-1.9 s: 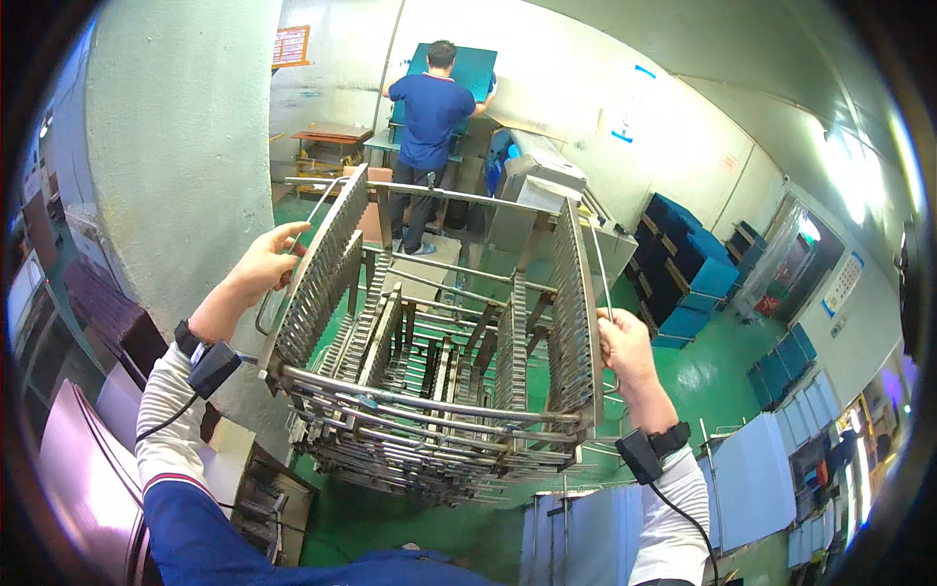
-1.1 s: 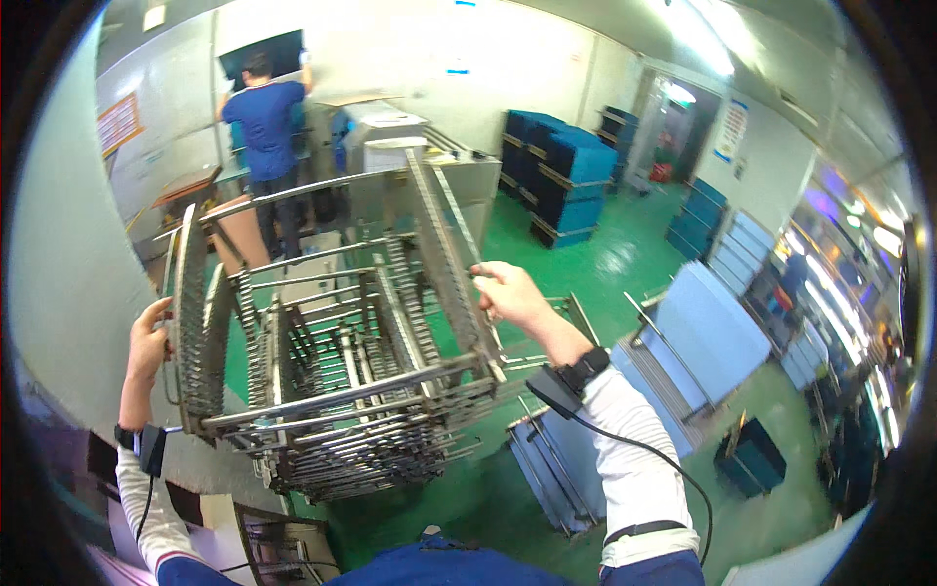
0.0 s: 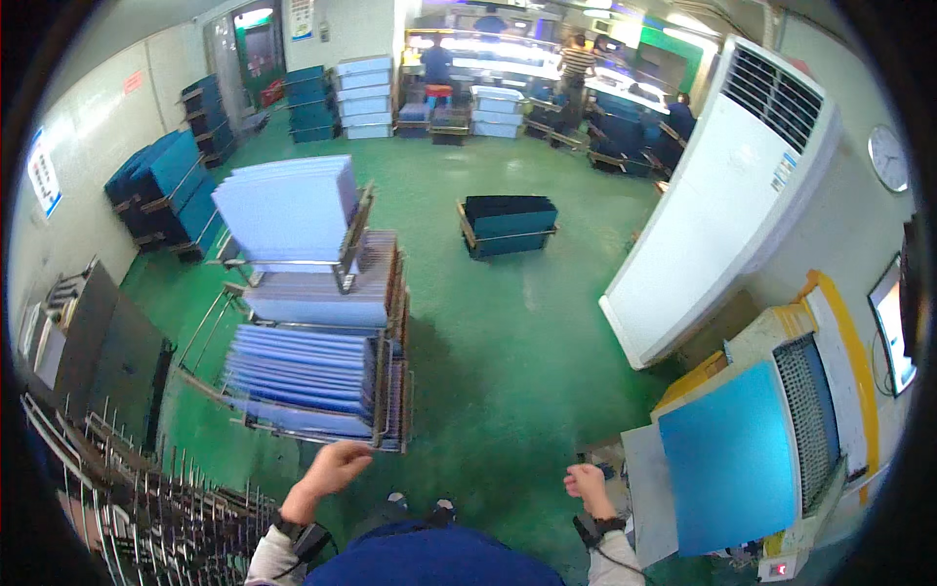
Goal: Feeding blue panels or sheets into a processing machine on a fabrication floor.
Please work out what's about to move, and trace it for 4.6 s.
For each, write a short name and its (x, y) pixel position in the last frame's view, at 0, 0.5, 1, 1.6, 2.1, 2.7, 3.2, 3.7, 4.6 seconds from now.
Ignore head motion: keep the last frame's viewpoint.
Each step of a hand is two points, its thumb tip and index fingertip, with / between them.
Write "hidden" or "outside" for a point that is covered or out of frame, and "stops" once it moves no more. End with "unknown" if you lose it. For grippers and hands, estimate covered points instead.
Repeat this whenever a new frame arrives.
blue panel: (728, 457) (728, 457) (728, 457) (728, 457) (728, 457) (737, 459) (738, 460) (732, 462) (758, 480)
left hand: (365, 458)/(366, 448) (511, 401)/(515, 395) (519, 332)/(516, 338) (693, 349)/(688, 356) (749, 387)/(747, 380) (757, 392)/(758, 379) (757, 391)/(756, 383) (746, 393)/(745, 390) (660, 362)/(656, 364)
right hand: (571, 469)/(567, 473) (601, 512)/(595, 513) (635, 471)/(627, 475) (736, 470)/(739, 470) (773, 476)/(781, 469) (779, 481)/(785, 475) (782, 477)/(787, 472) (770, 474)/(776, 470) (771, 535)/(773, 542)

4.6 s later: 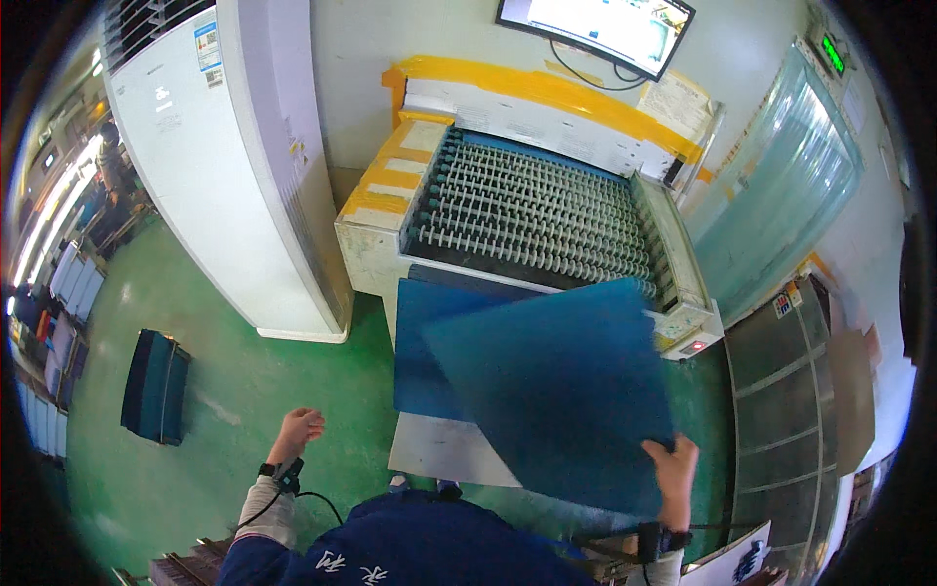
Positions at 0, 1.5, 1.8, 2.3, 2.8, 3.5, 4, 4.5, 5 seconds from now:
blue panel: (553, 393) (534, 223) (532, 215) (525, 209) (512, 187) stops
left hand: (315, 412)/(318, 414) (279, 504)/(280, 504) (283, 507)/(283, 506) (296, 530)/(299, 532) (256, 537)/(261, 538) (184, 500)/(189, 502) (173, 450)/(177, 454) (168, 413)/(170, 416) (183, 411)/(179, 412)
right hand: (646, 445)/(656, 439) (544, 278)/(549, 272) (518, 264)/(525, 243) (526, 250)/(530, 232) (491, 271)/(504, 262) (309, 408)/(316, 412) (239, 370)/(243, 374) (281, 385)/(285, 388) (269, 439)/(273, 443)

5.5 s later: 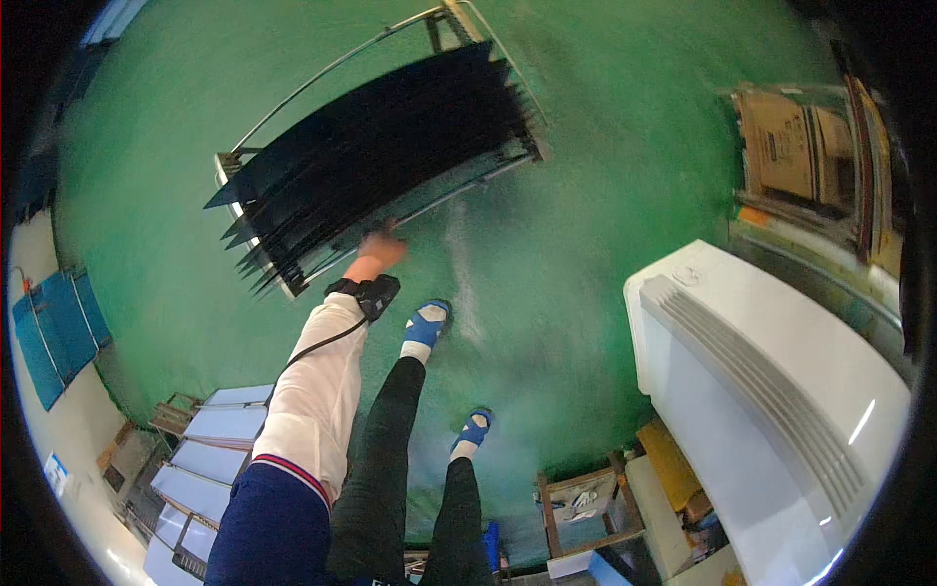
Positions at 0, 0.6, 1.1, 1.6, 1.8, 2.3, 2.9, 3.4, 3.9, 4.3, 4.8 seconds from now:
metal rack of dark blue panels: (378, 158) (442, 278) (472, 360) (495, 403) (518, 399) (537, 455) (549, 506) stops
left hand: (409, 243)/(397, 219) (453, 352)/(449, 329) (471, 417)/(473, 398) (496, 444)/(498, 426) (510, 445)/(512, 429) (535, 487)/(535, 476) (529, 534)/(527, 528) (463, 564)/(463, 558) (443, 581)/(443, 576) (433, 582)/(433, 577) outside
right hand: outside outside outside outside outside (514, 583)/(510, 583) outside outside outside outside outside

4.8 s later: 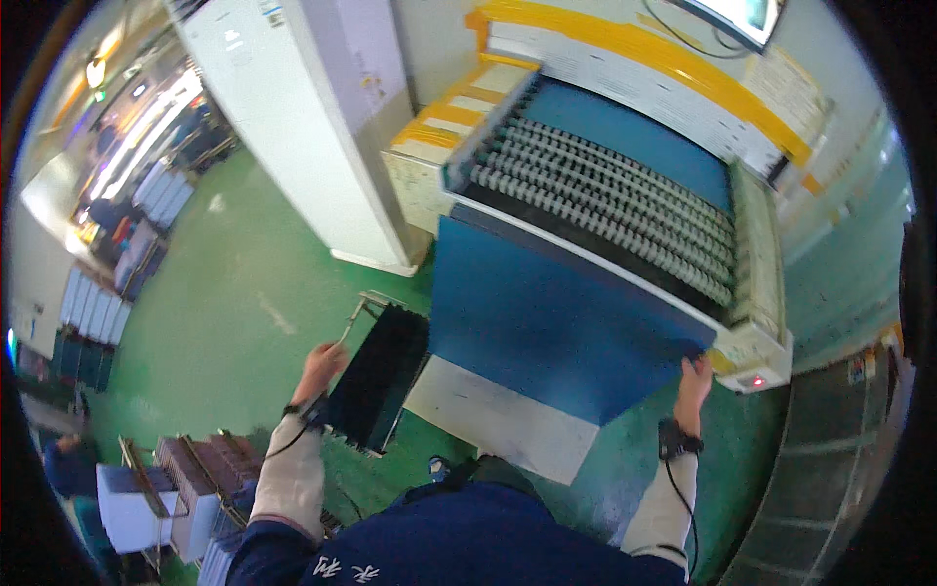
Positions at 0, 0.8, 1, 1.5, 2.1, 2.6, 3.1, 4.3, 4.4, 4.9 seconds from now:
blue panel: (549, 319) (560, 325) (562, 325) (550, 348) (466, 389) (440, 398) (422, 408) (608, 224) (608, 212) (599, 199)
left hand: (339, 347)/(344, 350) (460, 263)/(442, 226) (466, 262)/(446, 225) (436, 267)/(427, 270) (396, 354)/(398, 357) (396, 359)/(399, 361) (365, 368)/(383, 363) (349, 412)/(350, 416) (344, 420)/(346, 424) (349, 424)/(352, 427)
right hand: (684, 361)/(699, 353) (681, 368)/(702, 359) (681, 371)/(706, 362) (692, 399)/(712, 394) (520, 418)/(525, 412) (525, 424)/(532, 418) (536, 430)/(546, 426) (670, 318)/(669, 318) (653, 306)/(653, 306) (615, 287)/(607, 286)

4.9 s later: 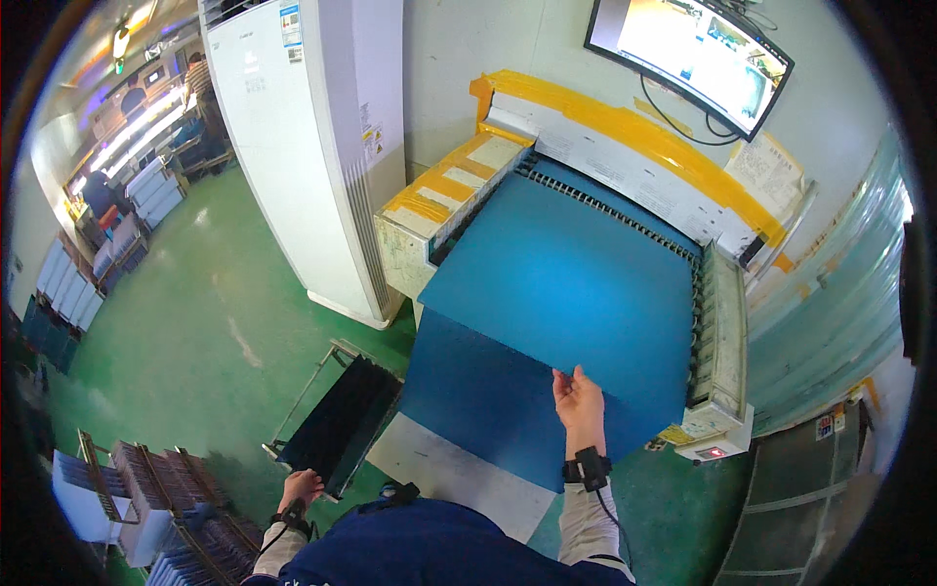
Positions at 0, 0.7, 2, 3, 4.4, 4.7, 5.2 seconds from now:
blue panel: (571, 286) (582, 288) (540, 281) stops
left hand: (310, 471)/(312, 474) (306, 463)/(309, 466) (310, 367)/(315, 371) (214, 372)/(224, 376) (326, 398)/(334, 403) (325, 401)/(334, 406) (362, 426)/(372, 428)
right hand: (578, 368)/(571, 366) (588, 353)/(569, 354) (504, 441)/(496, 445) (388, 477)/(389, 481) (301, 486)/(302, 486) (309, 481)/(310, 478) (310, 494)/(299, 473)

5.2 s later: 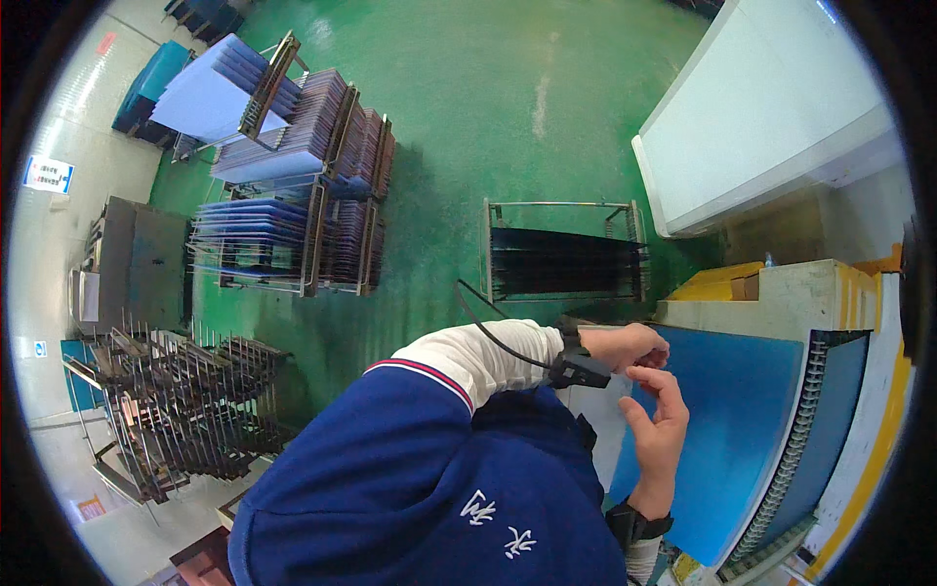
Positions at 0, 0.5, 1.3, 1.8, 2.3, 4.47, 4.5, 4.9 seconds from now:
left hand: (665, 355)/(663, 360) (676, 364)/(672, 372) (688, 385)/(681, 398) (685, 392)/(675, 401) (675, 395)/(664, 400) (662, 419)/(662, 410) (662, 420)/(662, 411) (644, 465)/(648, 455)
right hand: (625, 403)/(637, 373) (597, 429)/(619, 377) (595, 429)/(605, 387) (589, 414)/(597, 376) (586, 402)/(600, 361) (626, 450)/(654, 426) (626, 452)/(659, 428) (658, 462)/(679, 430)

